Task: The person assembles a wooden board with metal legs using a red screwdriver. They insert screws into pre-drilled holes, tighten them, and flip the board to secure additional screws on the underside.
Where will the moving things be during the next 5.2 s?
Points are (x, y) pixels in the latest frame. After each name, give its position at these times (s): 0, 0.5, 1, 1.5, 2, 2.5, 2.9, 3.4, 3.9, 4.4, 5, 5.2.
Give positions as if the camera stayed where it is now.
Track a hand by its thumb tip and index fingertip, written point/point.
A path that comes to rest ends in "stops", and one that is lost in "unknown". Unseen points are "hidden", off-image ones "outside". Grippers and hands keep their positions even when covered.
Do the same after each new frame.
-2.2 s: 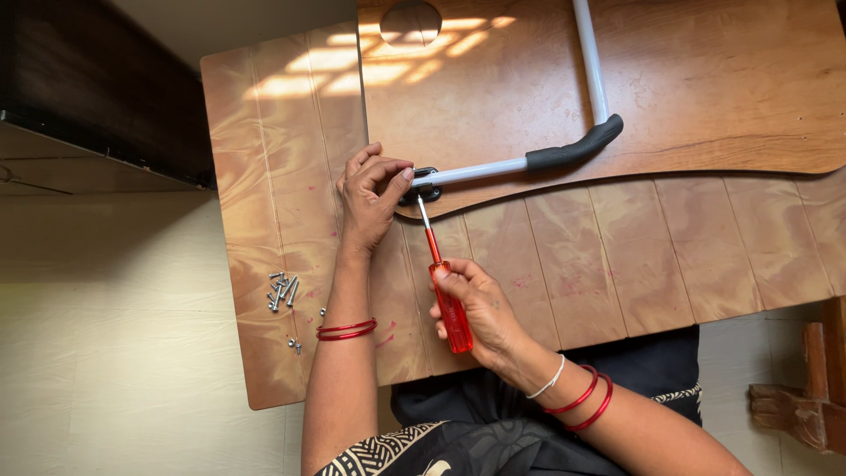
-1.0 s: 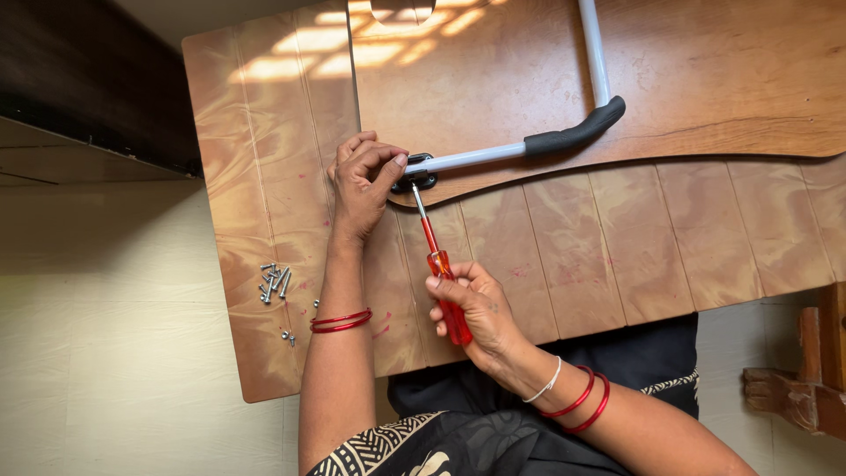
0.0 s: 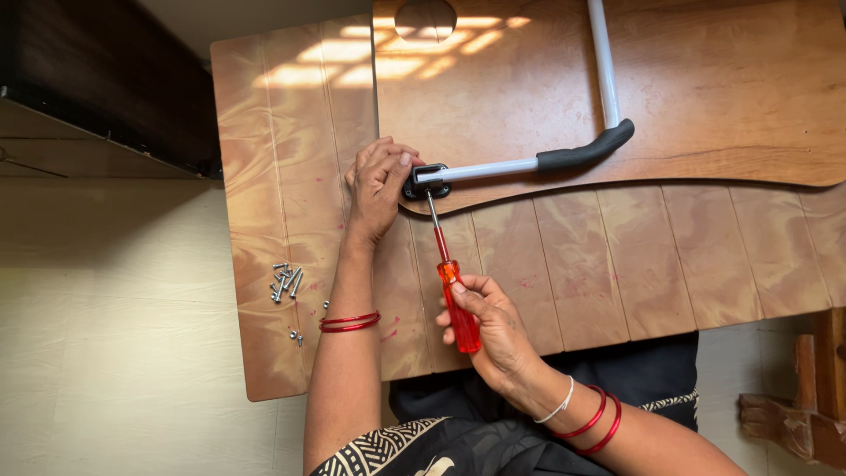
left hand: (408, 155)/(419, 167) (410, 157)/(421, 165) (400, 150)/(400, 130) (398, 148)/(406, 135) (394, 148)/(408, 141) (395, 147)/(408, 142) (394, 148)/(409, 144) (392, 146)/(407, 143) (391, 147)/(407, 140) (385, 143)/(393, 125) (388, 143)/(402, 130) (390, 145)/(403, 133)
right hand: (457, 285)/(456, 280) (469, 285)/(456, 284) (461, 288)/(451, 285) (457, 288)/(452, 280) (471, 280)/(461, 281) (457, 285)/(465, 274) (448, 286)/(454, 271) (445, 290)/(455, 281) (452, 284)/(458, 281) (448, 280)/(449, 281) (458, 281)/(440, 287) (446, 285)/(456, 278)

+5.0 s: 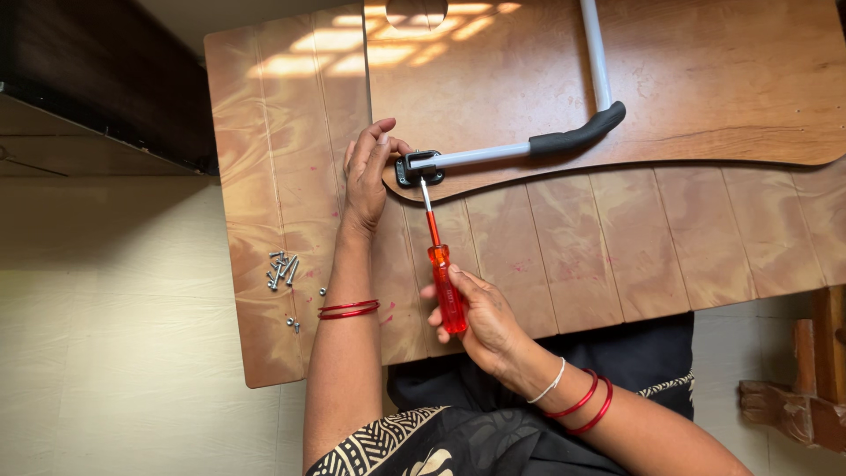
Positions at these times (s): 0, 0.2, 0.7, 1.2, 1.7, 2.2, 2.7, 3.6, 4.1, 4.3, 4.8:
left hand: (383, 134)/(397, 121) (385, 136)/(398, 125) (383, 135)/(396, 123) (386, 139)/(395, 126) (384, 143)/(391, 127) (421, 223)/(441, 247) (441, 226)/(449, 246) (364, 174)/(361, 162) (389, 133)/(409, 142) (389, 135)/(412, 145) (380, 136)/(411, 137)
right hand: (454, 271)/(437, 278) (442, 275)/(452, 269) (442, 277)/(454, 263) (440, 284)/(450, 268) (437, 277)/(451, 273) (453, 266)/(418, 277) (447, 284)/(446, 278) (446, 269)/(443, 277) (455, 254)/(437, 269) (457, 241)/(424, 263) (442, 251)/(447, 266)

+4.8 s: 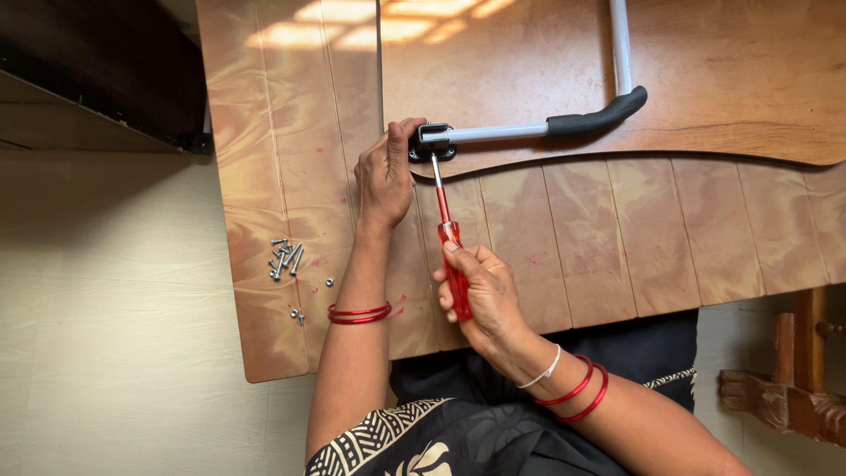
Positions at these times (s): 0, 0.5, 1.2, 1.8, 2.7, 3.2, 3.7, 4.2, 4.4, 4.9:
left hand: (394, 122)/(422, 124) (404, 120)/(428, 129) (395, 128)/(432, 132) (402, 134)/(432, 134) (399, 138)/(430, 140) (445, 201)/(448, 225) (397, 157)/(408, 163) (405, 111)/(428, 129) (404, 115)/(432, 131) (405, 118)/(433, 127)
right hand: (453, 246)/(457, 262) (457, 242)/(463, 250) (470, 231)/(445, 250) (464, 230)/(445, 253) (469, 230)/(449, 253) (469, 222)/(442, 245) (458, 250)/(454, 258) (460, 237)/(453, 246) (468, 228)/(448, 243) (459, 231)/(466, 248)

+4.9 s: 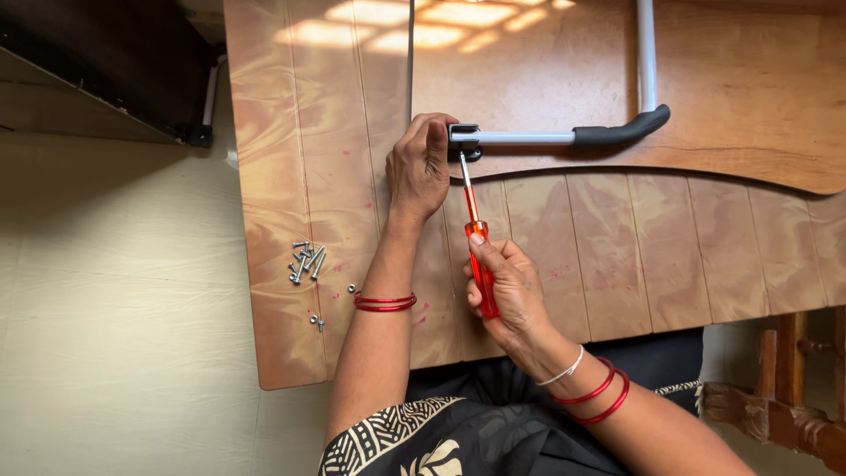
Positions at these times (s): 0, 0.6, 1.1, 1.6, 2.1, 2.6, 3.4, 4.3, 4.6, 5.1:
red screwdriver: (477, 234) (473, 238) (471, 241) (472, 240) (473, 242) (475, 242) (486, 268) (417, 293) (388, 304) (382, 300)
left hand: (435, 121)/(454, 130) (437, 123)/(455, 136) (438, 128)/(454, 138) (441, 127)/(454, 139) (435, 130)/(449, 137) (435, 128)/(450, 139) (430, 165)/(423, 145) (266, 290)/(286, 267) stops
right hand: (478, 238)/(483, 255) (489, 229)/(460, 250) (468, 242)/(473, 255) (489, 226)/(459, 252) (464, 231)/(474, 241) (486, 219)/(455, 246) (494, 295)/(480, 256) (449, 309)/(447, 286) (420, 317)/(412, 294) (415, 311)/(406, 290)

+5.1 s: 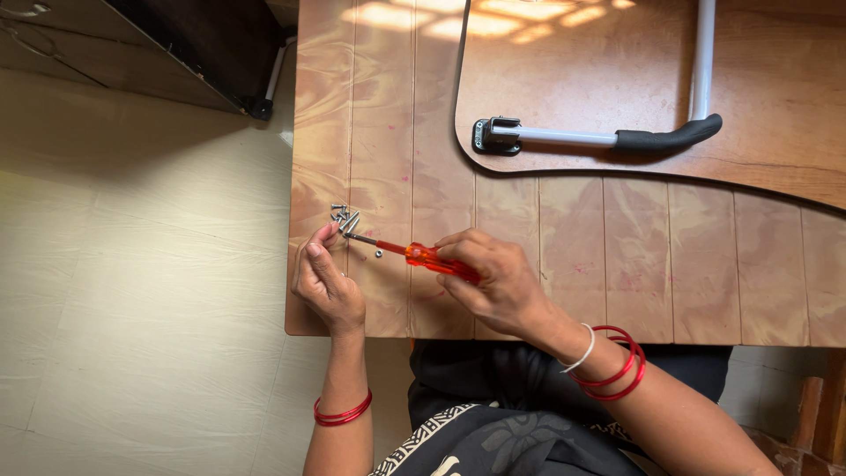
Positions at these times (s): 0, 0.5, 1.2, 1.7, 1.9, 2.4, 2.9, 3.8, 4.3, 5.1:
red screwdriver: (420, 255) (507, 235) (563, 227) (575, 231) (575, 231) (575, 231) (575, 231) (575, 231) hidden hidden
wooden board with metal leg: (698, 65) (698, 65) (698, 65) (698, 65) (698, 65) (698, 65) (707, 71) (783, 117) (750, 117) (718, 139)
long silver screw: (352, 226) (396, 212) (433, 177) (460, 167) (488, 163) (499, 127) (514, 129) (654, 194) (628, 205) (495, 187)
left hand: (312, 245)/(331, 225) (406, 225)/(399, 193) (432, 184)/(435, 182) (459, 170)/(457, 162) (476, 176)/(476, 162) (477, 159)/(467, 138) (458, 157)/(449, 140) (509, 158)/(524, 102) (520, 141)/(504, 135) (397, 136)/(403, 127)
right hand: (446, 278)/(440, 257) (538, 256)/(534, 235) (583, 247)/(582, 226) (557, 201)/(562, 178) (508, 170)/(509, 145) (513, 132)/(517, 130) (521, 124)/(528, 131) (673, 192)/(673, 193) (646, 204)/(631, 207) (515, 195)/(509, 201)

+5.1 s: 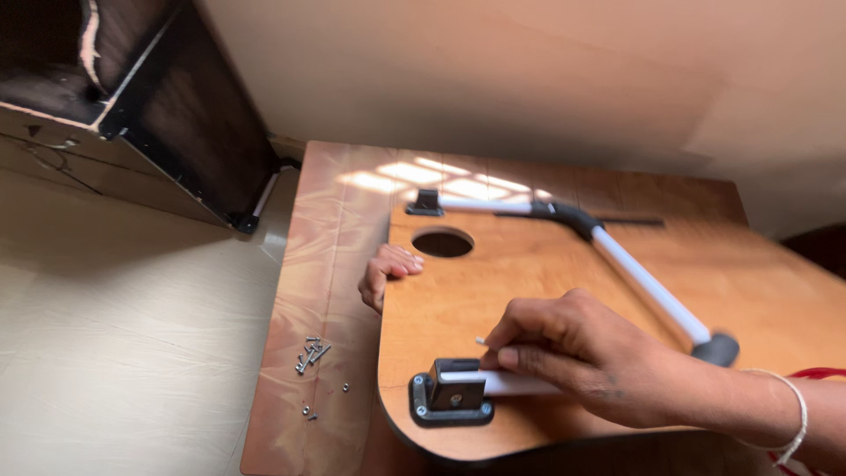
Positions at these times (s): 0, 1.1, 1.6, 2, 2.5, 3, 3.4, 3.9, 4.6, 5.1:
wooden board with metal leg: (641, 307) (562, 332) (565, 334) (557, 336) (563, 348) (651, 364) (658, 386) (659, 392) (651, 400) (651, 405)
long silver screw: (484, 342) (452, 232) hidden hidden hidden hidden (454, 303) hidden hidden hidden
left hand: (400, 281)/(404, 273) (412, 283)/(422, 286) (423, 282)/(425, 287) (419, 281)/(423, 285) (435, 285)/(426, 286) (483, 386)/(470, 412) (432, 258)/(453, 274) (424, 268)/(451, 295) (419, 270)/(449, 298) (417, 271)/(446, 305)
right hand: (500, 354)/(495, 355) (454, 233)/(453, 233) (452, 237)/(450, 228) (448, 238)/(450, 231) (454, 236)/(453, 223) (462, 318)/(470, 302) (460, 317)/(458, 302) (454, 322)/(464, 310) stops

